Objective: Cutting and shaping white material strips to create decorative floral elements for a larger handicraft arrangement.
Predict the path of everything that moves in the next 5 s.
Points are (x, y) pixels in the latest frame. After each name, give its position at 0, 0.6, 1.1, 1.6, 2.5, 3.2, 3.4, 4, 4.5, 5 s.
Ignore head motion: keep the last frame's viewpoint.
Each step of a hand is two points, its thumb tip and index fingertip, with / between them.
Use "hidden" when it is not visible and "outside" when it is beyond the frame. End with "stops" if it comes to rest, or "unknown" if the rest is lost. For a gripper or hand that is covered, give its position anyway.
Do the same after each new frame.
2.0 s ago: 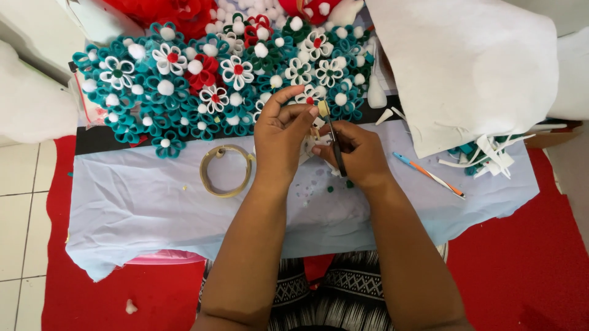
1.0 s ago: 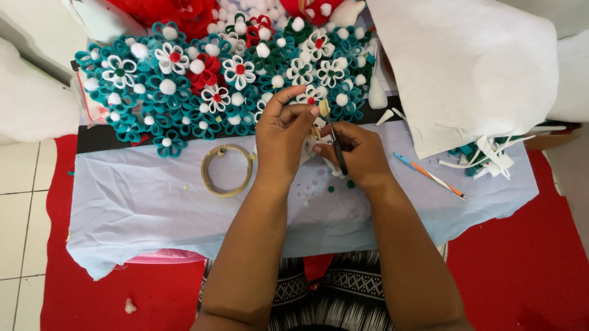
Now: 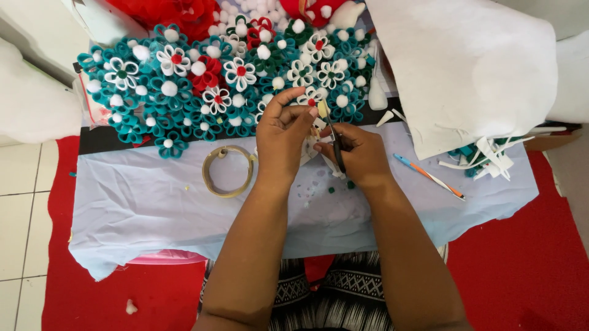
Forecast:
black-handled scissors: (336, 145) (340, 137) (327, 144) (329, 146) (335, 147) (329, 156) (329, 156) (329, 157) (327, 175) (335, 169)
small yellowish tape piece: (322, 109) (311, 78) (308, 80) (308, 81) (310, 86) (303, 86) (304, 86) (304, 88) (301, 83) (294, 81)
bunch of cut tape snippets: (316, 131) (322, 105) (321, 107) (319, 109) (326, 112) (321, 116) (321, 115) (322, 116) (320, 107) (312, 102)
left hand: (315, 111)/(304, 89) (302, 100)/(293, 75) (307, 105)/(293, 77) (305, 106)/(292, 77) (309, 113)/(296, 78) (307, 115)/(289, 74) (307, 115)/(289, 73) (309, 116)/(293, 78) (312, 109)/(293, 79) (303, 106)/(286, 80)
right hand: (319, 148)/(322, 136) (320, 141)/(325, 127) (311, 155)/(313, 139) (313, 156)/(316, 142) (324, 162)/(318, 156) (306, 167)/(311, 161) (309, 168)/(313, 159) (311, 171)/(314, 162) (310, 197)/(315, 182) (321, 194)/(317, 176)

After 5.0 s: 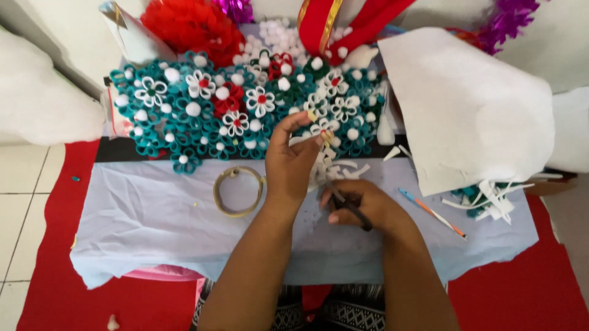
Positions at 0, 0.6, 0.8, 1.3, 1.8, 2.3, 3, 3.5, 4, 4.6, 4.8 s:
black-handled scissors: (342, 200) (373, 157) (369, 160) (364, 164) (364, 166) (399, 165) (360, 179) (383, 165) (378, 168) (360, 168) (359, 169)
small yellowish tape piece: (312, 117) (319, 120) (318, 124) (323, 120) (324, 121) hidden hidden hidden (331, 132) (334, 141) (337, 141)
bunch of cut tape snippets: (327, 137) (334, 145) (336, 148) (337, 142) (336, 148) (348, 166) hidden hidden (328, 162) stops
left hand: (318, 140)/(305, 115) (327, 149)/(315, 118) (329, 150)/(318, 116) (332, 148)/(321, 117) (326, 147)/(319, 118) (335, 156)/(346, 122) (339, 179)/(356, 128) (339, 177)/(357, 131) (316, 146)/(308, 113) (326, 144)/(310, 117) (329, 142)/(314, 117)
right hand: (328, 223)/(324, 205) (348, 161)/(353, 155) (346, 165)/(353, 158) (339, 165)/(349, 159) (341, 165)/(349, 160) (366, 163)/(390, 148) (354, 171)/(356, 158) (356, 165)/(374, 155) (350, 165)/(364, 156) (340, 172)/(349, 157) (336, 173)/(350, 154)

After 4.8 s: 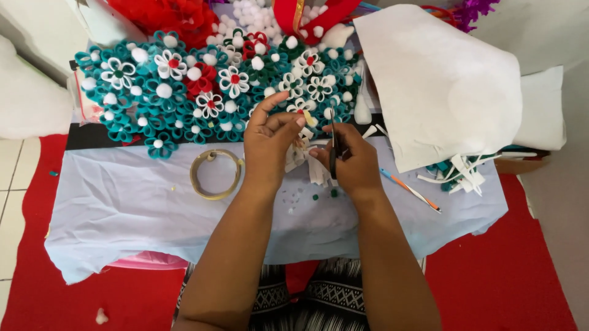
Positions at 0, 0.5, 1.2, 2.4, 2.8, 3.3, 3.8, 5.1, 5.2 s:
black-handled scissors: (333, 147) (348, 145) (386, 133) (322, 150) (323, 152) (323, 154) (325, 155) (323, 150) (324, 150)
right hand: (311, 151)/(324, 132) (319, 157)/(344, 114) (373, 135)/(403, 114) (313, 164)/(321, 138) stops

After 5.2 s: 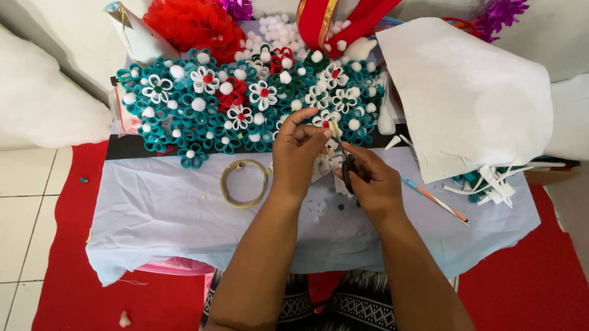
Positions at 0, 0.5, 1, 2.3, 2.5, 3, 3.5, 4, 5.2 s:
black-handled scissors: (346, 162) (352, 160) (343, 171) (388, 165) (376, 160) (388, 147) (387, 148) (387, 149) (381, 154)
small yellowish tape piece: (333, 130) (326, 109) (326, 105) (342, 128) (348, 137) (362, 149) (370, 152) (366, 154) (362, 151)
bunch of cut tape snippets: (325, 150) (332, 133) (337, 131) (333, 156) (337, 161) (337, 175) (343, 179) (343, 174) (342, 171)
left hand: (328, 132)/(315, 110) (315, 122)/(310, 101) (322, 129)/(308, 100) (332, 136)/(318, 105) (339, 139)/(324, 107) (346, 151)/(345, 118) (355, 159)/(357, 126) (353, 156)/(355, 127) (350, 154)/(351, 124)
right hand: (336, 174)/(342, 148) (342, 172)/(353, 145) (335, 185)/(340, 157) (374, 177)/(385, 143) (362, 169)/(380, 137) (366, 157)/(406, 136) (369, 156)/(405, 147) (370, 155)/(403, 150) (363, 156)/(390, 154)

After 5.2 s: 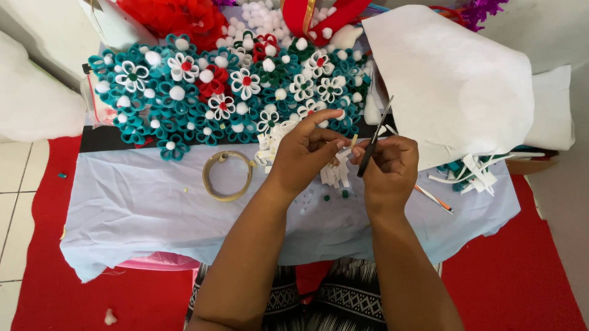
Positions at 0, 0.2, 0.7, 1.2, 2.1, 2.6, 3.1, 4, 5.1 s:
black-handled scissors: (373, 143) (372, 144) (349, 155) (349, 156) (352, 153) stops
small yellowish tape piece: (353, 141) (349, 137) (335, 110) (339, 114) stops
bunch of cut tape snippets: (333, 162) (332, 159) (318, 146) (320, 150) (323, 150) stops
left hand: (341, 144)/(343, 113) (340, 142)/(336, 110) (313, 122)/(301, 87) (316, 126)/(308, 91) (320, 128)/(319, 100) (322, 129)/(321, 99) (323, 129)/(321, 99) (324, 128)/(322, 99) (318, 126)/(318, 99)
right hand: (355, 146)/(383, 144) (354, 147)/(380, 143) (334, 167)/(350, 142) (339, 166)/(350, 143) stops

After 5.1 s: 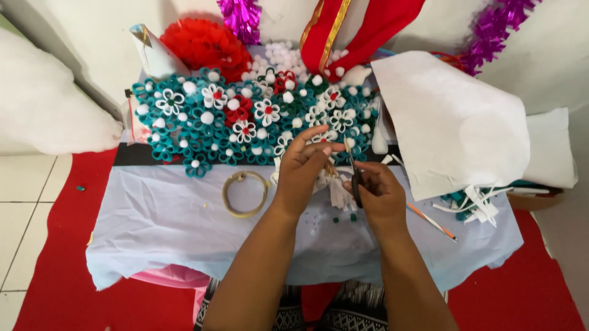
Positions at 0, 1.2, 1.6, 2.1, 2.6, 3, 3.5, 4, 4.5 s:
black-handled scissors: (354, 173) (344, 179) (353, 175) (350, 181) (344, 186) (345, 185) (353, 179) (358, 176) (361, 176)
small yellowish tape piece: (346, 144) (331, 149) (330, 147) (329, 145) (329, 154) (329, 155) (339, 135) (355, 129) (357, 127)
bunch of cut tape snippets: (329, 169) (323, 168) (324, 166) (326, 167) (323, 168) (323, 170) (326, 163) (343, 176) (346, 177)
left hand: (325, 150)/(326, 127) (328, 151)/(320, 126) (325, 148)/(318, 125) (325, 147)/(322, 124) (324, 153)/(321, 125) (324, 152)/(320, 121) (320, 143)/(311, 111) (341, 164)/(320, 113) (344, 168)/(324, 116)
right hand: (345, 187)/(356, 166) (335, 192)/(344, 172) (344, 188)/(355, 168) (343, 193)/(349, 171) (339, 199)/(341, 176) (340, 201)/(343, 176) (344, 194)/(351, 168) (349, 187)/(362, 158) (350, 186)/(360, 160)

